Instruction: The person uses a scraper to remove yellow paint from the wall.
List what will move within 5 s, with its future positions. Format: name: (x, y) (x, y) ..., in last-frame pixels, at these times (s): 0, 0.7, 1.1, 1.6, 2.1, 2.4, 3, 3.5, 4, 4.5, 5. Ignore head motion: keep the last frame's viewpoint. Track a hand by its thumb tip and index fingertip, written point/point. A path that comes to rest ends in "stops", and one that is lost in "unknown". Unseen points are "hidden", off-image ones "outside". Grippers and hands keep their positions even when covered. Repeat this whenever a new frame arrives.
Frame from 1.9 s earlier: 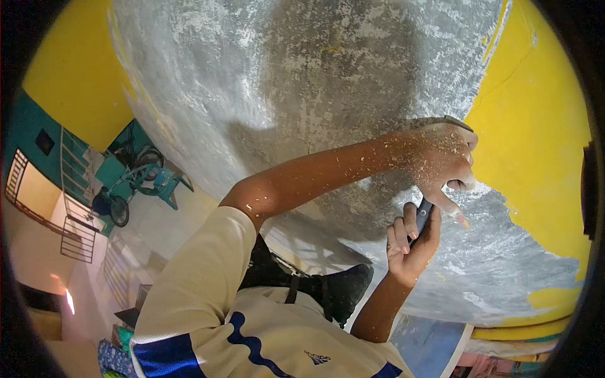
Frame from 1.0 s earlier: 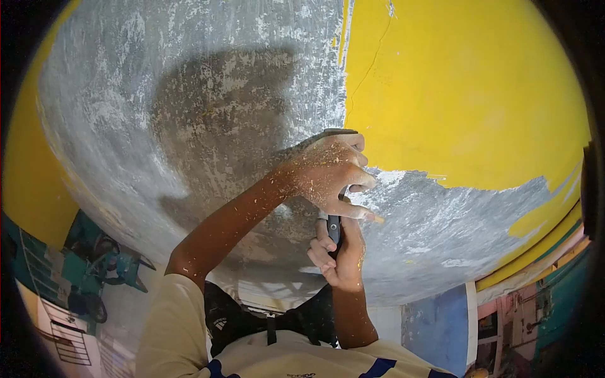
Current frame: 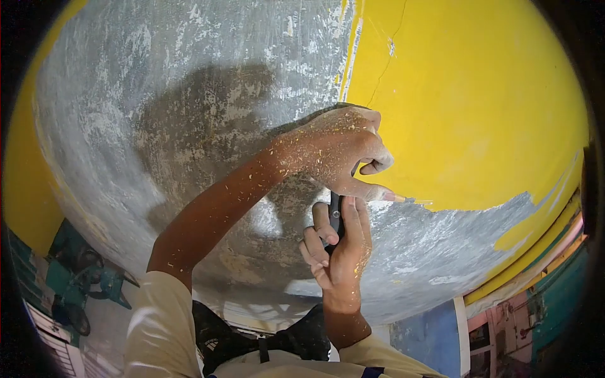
metal scraper with black handle: (340, 187) (340, 184) (338, 181) (350, 164) (360, 153) (361, 153) (351, 175) (341, 176) (358, 125) (338, 181) (341, 166)
left hand: (379, 200)/(353, 171) (378, 198)/(354, 166) (372, 195)/(353, 166) (388, 177)/(360, 144) (396, 156)/(366, 130) (397, 153)/(366, 127) (394, 175)/(359, 151) (389, 185)/(354, 156) (410, 134)/(369, 102) (379, 196)/(352, 162) (388, 176)/(356, 143)
right hand: (351, 194)/(337, 194) (352, 193)/(337, 193) (353, 190)/(335, 184) (366, 171)/(351, 169) (374, 158)/(358, 158) (372, 158)/(356, 155) (364, 179)/(350, 179) (349, 180)/(340, 183) (365, 129)/(359, 135) (340, 187)/(335, 184) (338, 169)/(336, 173)

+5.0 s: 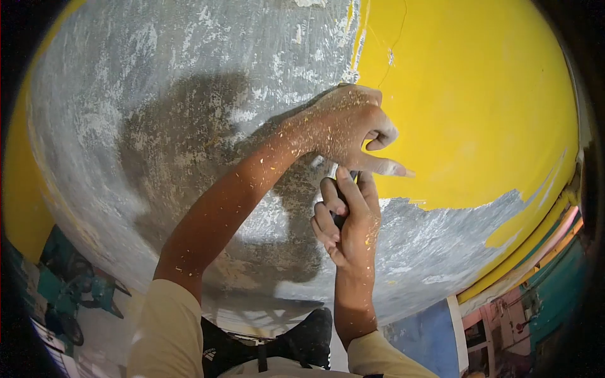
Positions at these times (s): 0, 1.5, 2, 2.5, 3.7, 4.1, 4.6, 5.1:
metal scraper with black handle: (347, 166) (359, 142) (373, 123) (369, 109) (356, 135) (331, 231) (334, 172) (323, 160)
left hand: (389, 176)/(359, 146) (407, 159)/(369, 122) (413, 123)/(378, 99) (416, 117)/(377, 91) (394, 144)/(361, 116) (265, 191)/(263, 166) (211, 161)/(215, 171) (218, 151)/(215, 165)
right hand: (345, 169)/(343, 172) (352, 149)/(350, 141) (369, 129)/(368, 123) (365, 115)/(364, 109) (349, 142)/(345, 131) (331, 254)/(327, 244) (339, 186)/(325, 181) (323, 173)/(309, 167)

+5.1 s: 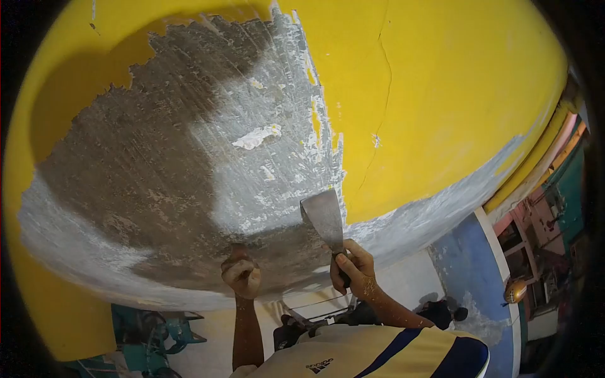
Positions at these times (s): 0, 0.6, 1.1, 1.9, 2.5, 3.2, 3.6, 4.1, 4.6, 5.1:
metal scraper with black handle: (334, 238) (335, 240) (385, 212) (405, 181) (405, 179) (369, 197) (428, 215) (342, 249) (345, 232) (347, 226)
left hand: (254, 268)/(254, 267) (240, 301)/(259, 276) (270, 300)/(262, 278) (264, 295)/(251, 283) (256, 274)/(242, 278) (256, 272)/(237, 277) (255, 266)/(240, 275) (268, 269)/(258, 275) (382, 248)/(379, 228) (380, 249)/(369, 208)
right hand: (339, 255)/(325, 246) (343, 255)/(324, 252) (368, 230)/(359, 219) (392, 177)/(380, 185) (384, 179)/(379, 181) (361, 211)/(359, 213) (419, 223)/(400, 217) (348, 263)/(338, 252) (351, 250)/(337, 233) (354, 242)/(342, 225)

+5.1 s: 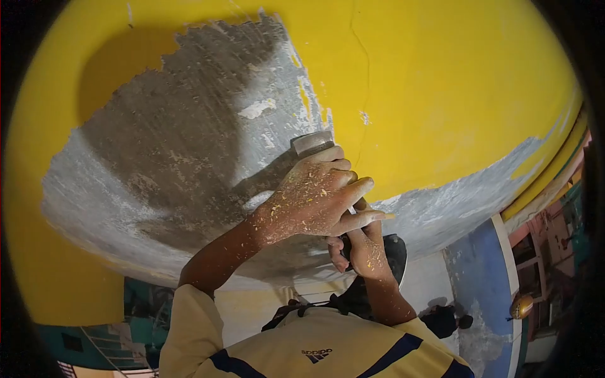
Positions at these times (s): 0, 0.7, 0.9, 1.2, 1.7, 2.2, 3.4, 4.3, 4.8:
metal scraper with black handle: (338, 196) (331, 186) (333, 188) (337, 196) (332, 189) (329, 190) (347, 204) (338, 191) (335, 188)
left hand: (368, 220)/(361, 181) (375, 215)/(351, 176) (378, 216)/(350, 179) (378, 216)/(353, 182) (371, 209)/(354, 174) (369, 203)/(350, 172) (376, 226)/(371, 207) (371, 190)/(367, 160) (370, 188)/(367, 154)
right hand: (343, 211)/(336, 195) (337, 205)/(328, 188) (344, 207)/(335, 192) (343, 211)/(338, 190) (340, 200)/(336, 182) (337, 197)/(326, 190) (347, 235)/(344, 214) (349, 211)/(341, 188) (344, 208)/(337, 184)

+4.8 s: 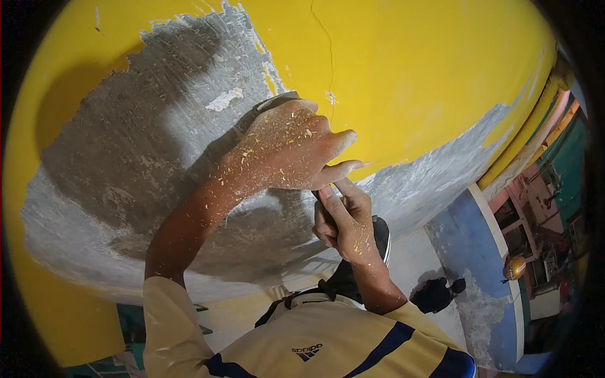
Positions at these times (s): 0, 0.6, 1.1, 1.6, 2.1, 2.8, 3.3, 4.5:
metal scraper with black handle: (310, 170) (306, 165) (304, 159) (300, 151) (296, 145) (292, 134) hidden (320, 162)
left hand: (345, 165)/(337, 132) (344, 160)/(334, 129) (345, 155)/(333, 123) (350, 148)/(323, 117) (353, 139)/(323, 117) (344, 122)/(314, 96) (319, 213)/(325, 171) (348, 186)/(331, 149)
right hand: (322, 188)/(311, 167) (320, 182)/(307, 165) (320, 177)/(307, 160) (319, 167)/(302, 154) (317, 164)/(300, 149) (311, 148)/(292, 138) (311, 223)/(306, 206) (336, 176)/(306, 192)

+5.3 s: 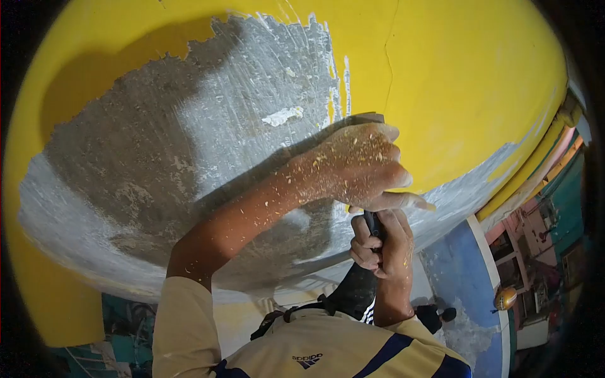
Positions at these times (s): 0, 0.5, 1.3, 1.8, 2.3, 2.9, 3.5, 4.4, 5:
metal scraper with black handle: (370, 186) (374, 161) (370, 169) (369, 191) (368, 187) (368, 176) (368, 172) (369, 170) (367, 152)
left hand: (403, 207)/(378, 183) (423, 162)/(394, 151) (436, 179)/(386, 154) (416, 200)/(376, 178) (414, 191)/(377, 168) (418, 189)/(381, 162) (428, 192)/(380, 158) (434, 180)/(381, 146) (431, 163)/(379, 130)
right hand: (385, 206)/(355, 214) (388, 166)/(360, 181) (387, 175)/(359, 190) (379, 194)/(360, 209) (375, 188)/(359, 203) (373, 182)/(359, 198) (377, 175)/(359, 189) (375, 163)/(360, 184) (373, 146)/(358, 165)

